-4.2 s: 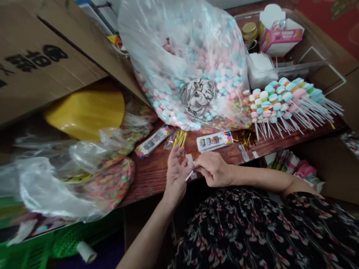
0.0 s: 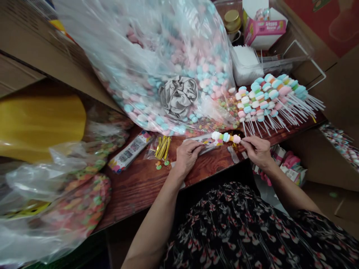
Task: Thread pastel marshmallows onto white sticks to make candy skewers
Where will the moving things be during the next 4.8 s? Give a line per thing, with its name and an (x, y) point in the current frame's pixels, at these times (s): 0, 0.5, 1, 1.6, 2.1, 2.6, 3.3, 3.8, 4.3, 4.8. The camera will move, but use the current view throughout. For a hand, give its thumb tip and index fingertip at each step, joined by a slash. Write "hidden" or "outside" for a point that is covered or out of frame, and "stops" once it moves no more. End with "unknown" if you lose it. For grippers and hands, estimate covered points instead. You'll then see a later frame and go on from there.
marshmallow skewer with pink bottom marshmallow: (227, 137) (226, 144) (221, 143) (218, 162) (215, 164) (215, 163) (217, 160) (207, 152) (212, 163) (211, 157)
clear printed candy wrapper: (204, 143) (206, 147) (206, 146) (207, 162) (207, 166) (211, 164) (214, 162) (198, 156) (205, 169) (206, 158)
left hand: (203, 147)/(205, 146) (204, 147)/(204, 148) (204, 149)/(203, 150) (204, 168)/(207, 167) (209, 170)/(210, 163) (224, 179)/(217, 162) (227, 175)/(222, 142) (202, 163)/(200, 155) (214, 189)/(205, 177) (213, 162)/(208, 160)
right hand: (243, 143)/(240, 142) (246, 142)/(243, 143) (241, 138)/(240, 140) (236, 156)/(235, 159) (235, 161)/(232, 161) (233, 158)/(232, 158) (229, 159)/(230, 158) (227, 148)/(224, 148) (230, 156)/(227, 154) (228, 154)/(228, 156)

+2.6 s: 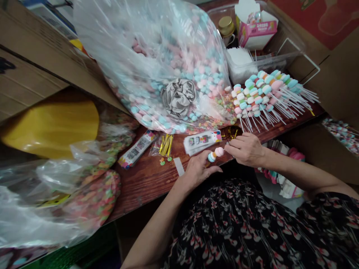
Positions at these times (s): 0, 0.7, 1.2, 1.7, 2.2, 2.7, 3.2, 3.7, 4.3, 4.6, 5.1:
marshmallow skewer with pink bottom marshmallow: (213, 156) (215, 153) (206, 147) (210, 155) (209, 151) (204, 151) (203, 151) (206, 155) (199, 156) (201, 166) (195, 176)
clear printed candy wrapper: (210, 158) (212, 156) (198, 151) (204, 162) (205, 153) (203, 152) (202, 153) (206, 156) (199, 156) (201, 166) (195, 176)
left hand: (222, 171)/(215, 156) (226, 168)/(219, 137) (202, 158)/(199, 150) (212, 180)/(204, 169) (212, 156)/(207, 155) (208, 155)/(205, 155) (210, 159)/(206, 155) (219, 160)/(219, 155) (204, 146)/(204, 154) (206, 150)/(207, 157) (204, 164)/(197, 171)
right hand: (229, 150)/(229, 151) (226, 151)/(227, 151) (223, 141)/(221, 142) (225, 147)/(223, 146) (223, 146)/(224, 148) (216, 149)/(217, 151) (217, 140)/(216, 142) (213, 152)/(215, 151) (210, 136)/(203, 131) (205, 148)/(205, 152) (207, 163)/(195, 162)

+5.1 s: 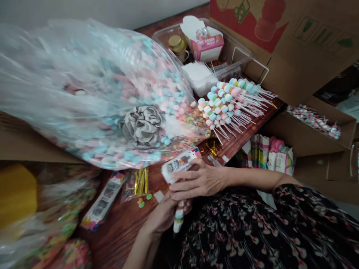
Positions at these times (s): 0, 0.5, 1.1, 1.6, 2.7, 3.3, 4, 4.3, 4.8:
marshmallow skewer with pink bottom marshmallow: (179, 214) (181, 196) (182, 179) (183, 178) (180, 191) (178, 226) (174, 203) (165, 178) (143, 241)
clear printed candy wrapper: (179, 214) (181, 196) (182, 179) (183, 178) (180, 191) (178, 226) (174, 203) (165, 178) (140, 239)
gold twist tie: hidden hidden hidden (200, 142) (186, 168) (198, 214) (169, 204) hidden hidden
left hand: (187, 195)/(182, 204) (194, 197)/(194, 201) (186, 164)/(188, 163) (187, 161)/(188, 161) (185, 173)/(185, 177) (199, 223)/(199, 219) (179, 209)/(170, 210) (184, 195)/(190, 189) (157, 239)/(153, 222)
right hand: (190, 192)/(177, 196) (194, 189)/(197, 188) (206, 150)/(206, 152) (200, 144)/(201, 147) (186, 172)/(190, 174) (205, 218)/(205, 213) (185, 202)/(191, 198) (172, 183)/(173, 186) (143, 247)/(148, 239)

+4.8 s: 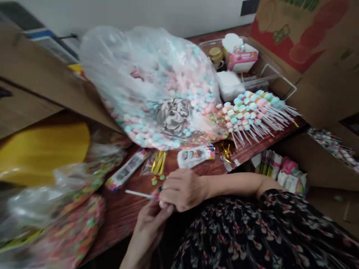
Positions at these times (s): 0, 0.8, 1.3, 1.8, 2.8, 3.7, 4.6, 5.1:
marshmallow skewer with blue bottom marshmallow: hidden hidden hidden hidden (226, 148) (216, 147) (215, 150) (215, 152)
left hand: (173, 204)/(170, 190) (174, 204)/(175, 198) (202, 155)/(206, 151) (201, 151)/(203, 153) (203, 153)/(202, 153) (204, 156)/(204, 156) (213, 161)/(212, 152) (214, 161)/(212, 154)
right hand: (163, 204)/(167, 201) (215, 167)/(211, 170) (266, 127)/(262, 126) (258, 125)/(257, 126) (249, 150)/(244, 150) (235, 142)/(232, 142) (229, 144)/(229, 145) (232, 146)/(231, 146)

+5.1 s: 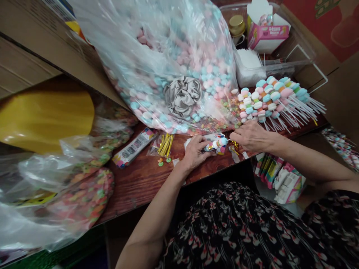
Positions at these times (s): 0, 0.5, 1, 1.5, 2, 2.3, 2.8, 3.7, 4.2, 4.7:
marshmallow skewer with blue bottom marshmallow: (218, 143) (215, 145) (217, 147) (214, 153) (211, 154) (212, 159) (210, 161) (203, 164) (201, 160) (197, 163)
clear printed candy wrapper: (212, 147) (212, 147) (212, 149) (211, 155) (208, 156) (209, 163) (207, 164) (202, 165) (198, 163) (197, 164)
left hand: (215, 153)/(213, 145) (214, 150)/(211, 147) (216, 156)/(211, 152) (220, 159)/(216, 156) (211, 161)/(209, 157) (219, 180)/(216, 167) (218, 176)/(215, 161) (212, 172)/(210, 165) (207, 169)/(204, 159) (207, 171)/(203, 158)
right hand: (236, 140)/(235, 139) (234, 142)/(231, 142) (235, 142)/(237, 144) (227, 150)/(228, 152) (226, 148)/(227, 149) (225, 149)/(227, 149) (223, 155)/(222, 154) (212, 162)/(210, 160) (221, 151)/(219, 151) (208, 160)/(206, 158)

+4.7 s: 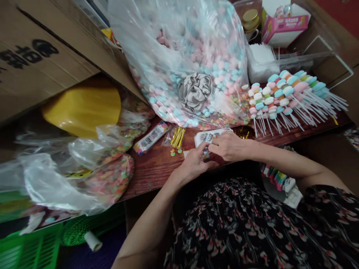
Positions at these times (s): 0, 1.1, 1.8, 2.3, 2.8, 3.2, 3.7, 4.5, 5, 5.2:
marshmallow skewer with blue bottom marshmallow: (205, 154) (197, 163) (199, 157) (202, 152) (200, 154) (203, 155) (202, 174) (205, 158) (198, 157) (192, 159)
clear printed candy wrapper: (205, 155) (197, 163) (200, 156) (202, 152) (200, 154) (203, 155) (202, 174) (205, 158) (198, 157) (192, 159)
left hand: (214, 162)/(211, 150) (207, 156)/(211, 149) (200, 155)/(202, 146) (204, 158)/(203, 148) (205, 160)/(203, 149) (206, 156)/(211, 153) (210, 162)/(213, 164) (212, 161)/(205, 146) (201, 157)/(204, 153) (192, 152)/(197, 150)
right hand: (216, 152)/(214, 150) (211, 145)/(209, 147) (216, 149)/(221, 148) (207, 156)/(208, 157) (212, 159)/(214, 149) (208, 151)/(209, 154) (208, 164)/(211, 158) (213, 153)/(206, 145) (211, 140)/(208, 141) (204, 151)/(205, 144)

